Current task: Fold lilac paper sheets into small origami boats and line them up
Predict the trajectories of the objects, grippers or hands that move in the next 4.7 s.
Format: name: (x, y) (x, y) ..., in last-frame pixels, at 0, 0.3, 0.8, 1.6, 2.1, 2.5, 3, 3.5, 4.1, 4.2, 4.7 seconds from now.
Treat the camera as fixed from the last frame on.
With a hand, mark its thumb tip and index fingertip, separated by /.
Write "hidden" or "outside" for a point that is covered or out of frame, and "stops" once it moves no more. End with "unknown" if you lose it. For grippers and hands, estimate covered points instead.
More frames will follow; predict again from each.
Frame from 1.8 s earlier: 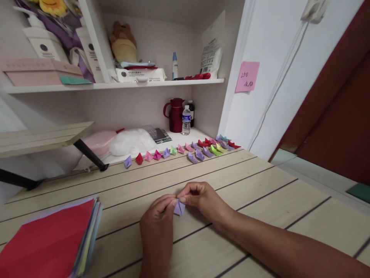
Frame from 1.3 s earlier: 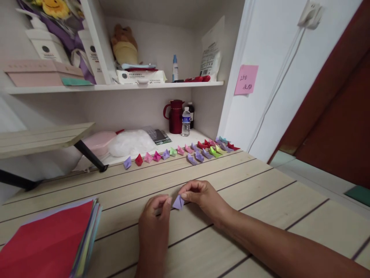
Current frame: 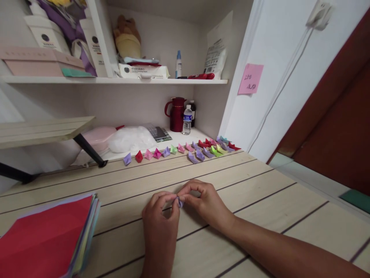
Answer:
lilac origami paper boat: (180, 203) (180, 205) (177, 204) (177, 211) (179, 205) (180, 207) (179, 206) (181, 206) (181, 207) stops
left hand: (174, 199)/(177, 199) (173, 201)/(176, 200) (168, 201)/(170, 199) (170, 205)/(174, 203) (171, 204)/(174, 203) (171, 205)/(174, 203) (170, 206)/(174, 204) (171, 207)/(175, 205) (166, 207)/(178, 196) (163, 209)/(178, 197) (163, 210)/(177, 210)
right hand: (180, 196)/(179, 199) (180, 198)/(178, 202) (178, 196)/(179, 199) (182, 208)/(178, 208) (179, 211)/(177, 208) (181, 209)/(179, 208) (185, 207)/(178, 205) (182, 208)/(180, 207) (177, 206)/(178, 209) (177, 208)/(177, 210) (178, 209)/(179, 210)

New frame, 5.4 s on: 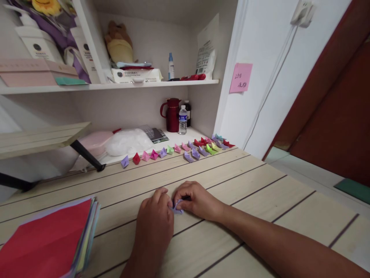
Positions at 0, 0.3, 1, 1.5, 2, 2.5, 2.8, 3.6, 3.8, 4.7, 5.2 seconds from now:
left hand: (165, 208)/(173, 209) (174, 207)/(175, 208) (173, 208)/(176, 206) (173, 210)/(179, 204) (173, 210)/(181, 207) (176, 213)/(180, 205) (175, 215)/(178, 205) (173, 216)/(175, 206) (173, 214)/(175, 205) (172, 212)/(177, 214) (169, 209)/(178, 211)
right hand: (174, 207)/(175, 208) (175, 207)/(175, 208) (184, 205)/(176, 198) (186, 208)/(180, 204) (187, 209)/(182, 206) (187, 215)/(181, 206) (186, 216)/(181, 208) (186, 210)/(177, 210) (183, 211)/(176, 209) (184, 206)/(179, 209) (182, 208)/(176, 207)

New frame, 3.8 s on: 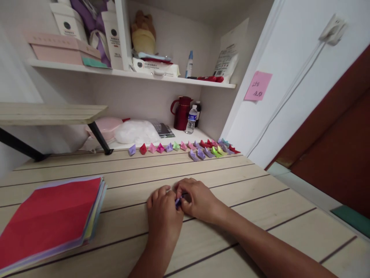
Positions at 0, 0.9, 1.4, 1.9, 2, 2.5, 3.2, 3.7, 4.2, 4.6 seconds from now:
lilac origami paper boat: (179, 202) (179, 202) (179, 203) (177, 206) (176, 206) (172, 208) (174, 208) (181, 186) (181, 185) (178, 200)
left hand: (175, 204)/(177, 197) (174, 202)/(178, 205) (172, 199)/(179, 203) (171, 198)/(179, 203) (171, 197)/(178, 201) (170, 180)/(178, 205) (169, 184)/(175, 195) (173, 191)/(166, 175) (173, 193)/(177, 186) (173, 204)/(179, 201)
right hand: (185, 203)/(179, 200) (187, 198)/(182, 200) (184, 199)/(179, 198) (183, 202)/(179, 205) (180, 201)/(177, 204) (181, 207)/(174, 201) (181, 204)/(176, 205) (187, 187)/(185, 189) (186, 187)/(184, 189) (186, 198)/(185, 200)

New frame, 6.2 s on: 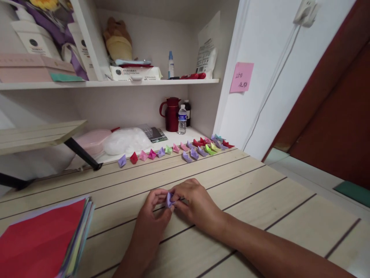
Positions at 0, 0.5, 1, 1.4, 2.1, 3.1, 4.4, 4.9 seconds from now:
lilac origami paper boat: (169, 200) (171, 198) (175, 212) (178, 214) (178, 240) (177, 236) stops
left hand: (172, 204)/(169, 195) (172, 201)/(168, 189) (174, 221)/(174, 214) (176, 221)/(177, 221) (166, 252)/(172, 246) (167, 247)/(175, 247) (173, 246)/(169, 244) (171, 240)/(163, 249)
right hand: (174, 204)/(172, 206) (176, 200)/(173, 202) (179, 208)/(178, 211) (185, 211)/(179, 214) (182, 237)/(177, 238) (184, 235)/(181, 239) (180, 235)/(183, 237) (178, 231)/(187, 241)

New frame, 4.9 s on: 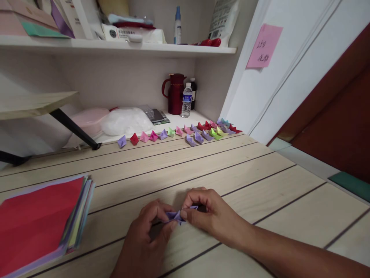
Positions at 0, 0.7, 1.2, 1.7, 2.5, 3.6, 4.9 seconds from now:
lilac origami paper boat: (178, 216) (174, 210) (174, 214) (175, 216) (178, 217) (179, 256) (185, 259)
left hand: (173, 220)/(165, 228) (170, 215)/(162, 223) (171, 217)/(165, 223) (170, 216)/(164, 227) (168, 221)/(164, 229) outside outside/(184, 262)
right hand: (181, 211)/(189, 222) (185, 220)/(185, 212) (181, 216)/(181, 221) (177, 214)/(185, 221) (181, 217)/(188, 211) (182, 245)/(188, 252) (194, 253)/(186, 232)

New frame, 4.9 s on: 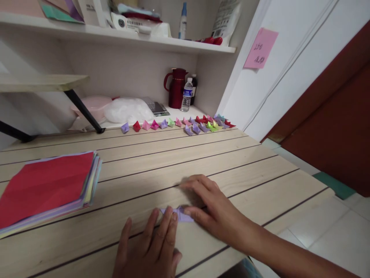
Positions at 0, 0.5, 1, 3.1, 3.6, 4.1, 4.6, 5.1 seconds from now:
lilac origami paper boat: (180, 215) (177, 213) (178, 213) hidden (180, 237) (177, 250) (182, 239) (177, 235)
right hand: (187, 209)/(182, 195) (189, 262)/(178, 219) outside/(179, 224) outside/(214, 222) (175, 236)/(183, 241) (181, 243)/(188, 245) (212, 245)/(196, 219) outside/(178, 251)

